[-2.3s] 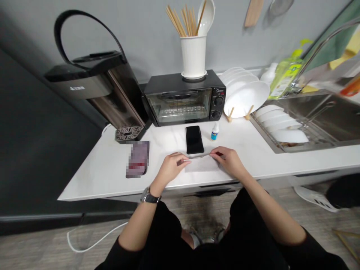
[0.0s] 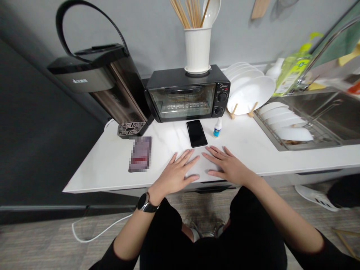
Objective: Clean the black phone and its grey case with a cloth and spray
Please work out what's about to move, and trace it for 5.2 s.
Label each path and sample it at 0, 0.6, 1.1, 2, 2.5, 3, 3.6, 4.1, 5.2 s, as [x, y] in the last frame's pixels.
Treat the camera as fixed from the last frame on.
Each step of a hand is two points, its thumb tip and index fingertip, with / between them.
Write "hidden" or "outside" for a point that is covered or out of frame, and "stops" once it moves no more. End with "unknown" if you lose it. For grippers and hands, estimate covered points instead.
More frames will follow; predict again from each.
left hand: [198, 178]/[200, 157] [195, 176]/[197, 155] [194, 168]/[195, 148] [190, 172]/[190, 149] [193, 164]/[193, 146] [188, 174]/[189, 152] [190, 181]/[189, 152] [190, 182]/[187, 148] [190, 181]/[186, 148]
right hand: [208, 174]/[202, 154] [209, 169]/[204, 150] [205, 165]/[202, 144] [209, 170]/[206, 150] [204, 162]/[200, 148] [208, 173]/[204, 152] [210, 179]/[206, 150] [211, 182]/[206, 148] [211, 181]/[206, 146]

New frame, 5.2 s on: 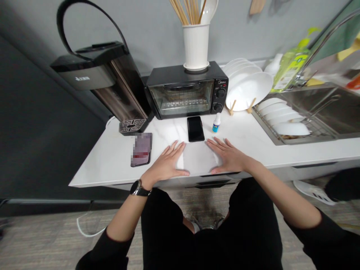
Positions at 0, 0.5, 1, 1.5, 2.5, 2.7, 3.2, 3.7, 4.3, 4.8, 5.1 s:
small white and blue spray bottle: [217, 124] [217, 122] [204, 167] [251, 170] [252, 138] [237, 148] [218, 146] [206, 145] [209, 144] [212, 145] [211, 146]
left hand: [190, 175]/[186, 144] [194, 157]/[191, 137] [206, 165]/[195, 166] [169, 156]/[163, 166] [179, 146]/[176, 156] stops
right hand: [210, 174]/[205, 142] [213, 128]/[217, 116] [196, 171]/[201, 168] [251, 159]/[242, 166] [263, 130]/[230, 150] [256, 119]/[239, 148] [204, 138]/[215, 152] [197, 146]/[204, 148] [199, 146]/[204, 146] [203, 145]/[207, 148] [203, 146]/[210, 151]

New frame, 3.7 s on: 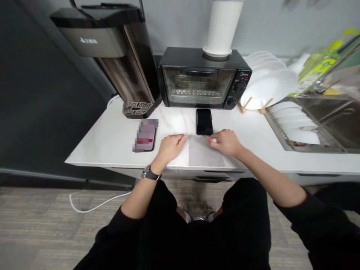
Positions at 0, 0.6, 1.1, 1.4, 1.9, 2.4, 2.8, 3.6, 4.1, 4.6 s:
small white and blue spray bottle: [214, 140] [217, 139] [220, 141] [220, 142] [219, 147] [221, 178] [251, 161] [236, 118] stops
left hand: [186, 136]/[183, 146] [187, 136]/[183, 146] [187, 136]/[182, 146] [187, 136]/[183, 146] [193, 143]/[185, 153] [217, 177]/[210, 178] [219, 177]/[212, 163] [208, 137]/[205, 132] [209, 127]/[198, 115] [199, 131]/[196, 119]
right hand: [205, 139]/[211, 143] [207, 139]/[211, 141] [212, 139]/[214, 143] [211, 141]/[217, 146] [208, 151]/[218, 148] [207, 187]/[216, 182] [250, 149]/[246, 166] [235, 126]/[245, 113] [243, 135]/[240, 129] [217, 133]/[210, 131]

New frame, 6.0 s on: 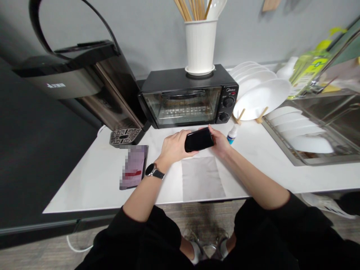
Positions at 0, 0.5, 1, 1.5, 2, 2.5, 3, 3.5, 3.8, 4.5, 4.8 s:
black phone: [199, 140] [194, 131] [195, 131] [196, 132] [191, 129] [163, 128] [189, 131] [195, 144] stops
grey phone case with black rim: [199, 141] [196, 134] [197, 133] [199, 134] [202, 133] [211, 148] [215, 150] [220, 153] [218, 152] [192, 174] [191, 174]
left hand: [197, 151]/[191, 134] [196, 142]/[185, 128] [197, 143]/[186, 131] [198, 146]/[189, 124] [195, 140]/[184, 119] [159, 123]/[170, 116] [193, 142]/[187, 120] [199, 153]/[199, 135] [200, 154]/[202, 137] [192, 191]/[177, 155] [199, 203]/[176, 169]
right hand: [206, 123]/[201, 129] [206, 122]/[201, 127] [209, 122]/[202, 126] [207, 124]/[205, 123] [205, 125]/[203, 124] [206, 127]/[206, 126] unknown

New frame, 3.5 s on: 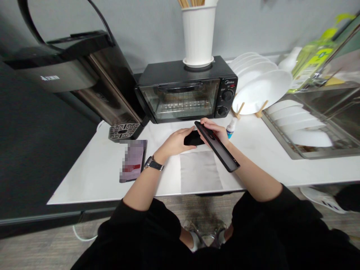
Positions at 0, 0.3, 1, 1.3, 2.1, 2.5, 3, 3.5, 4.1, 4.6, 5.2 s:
light grey cleaning cloth: [200, 172] [200, 172] [200, 172] [200, 172] [219, 167] [216, 156] [191, 166] [212, 154] [217, 159] [195, 168] [189, 166]
grey phone case with black rim: [217, 146] [216, 146] [189, 167] [188, 167] [183, 172] [195, 168] [208, 163] [197, 169] [199, 168] [210, 164] [207, 165]
left hand: [197, 147]/[197, 130] [198, 149]/[200, 132] [189, 183]/[173, 148] [196, 195]/[173, 162] [178, 187]/[168, 158] [195, 181]/[188, 151] [194, 180]/[187, 152] [196, 182]/[190, 152] [198, 185]/[190, 152] [194, 184]/[189, 153] [191, 181]/[187, 154]
right hand: [202, 125]/[202, 124] [202, 126]/[201, 124] [197, 150]/[191, 138] [197, 143]/[197, 139] [230, 153]/[230, 153] [214, 170]/[208, 162] [185, 200]/[181, 180] [192, 180]/[205, 158] [210, 178]/[214, 161] [188, 202]/[188, 180] [171, 203]/[182, 173]

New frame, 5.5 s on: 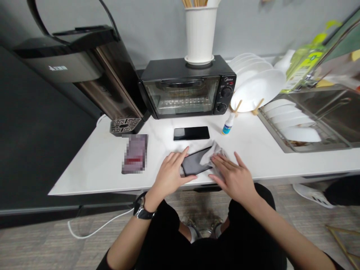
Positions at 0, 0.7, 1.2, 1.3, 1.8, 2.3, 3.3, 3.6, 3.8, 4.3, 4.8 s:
light grey cleaning cloth: [213, 155] [203, 160] [188, 160] [189, 162] [203, 152] [208, 150] [203, 150] [190, 165] [207, 155] [188, 164] [200, 152]
grey phone case with black rim: [197, 162] [194, 162] [206, 157] [207, 156] [195, 161] [197, 162] [196, 162] [206, 155] [195, 164] [206, 155] [191, 162]
right hand: [209, 174]/[208, 160] [202, 179]/[201, 165] [172, 191]/[181, 169] [181, 189]/[184, 173] [190, 169]/[198, 155] [211, 168]/[211, 157] [194, 168]/[203, 152] [183, 191]/[184, 173] [208, 171]/[209, 157] [181, 190]/[184, 174] [189, 174]/[201, 155]

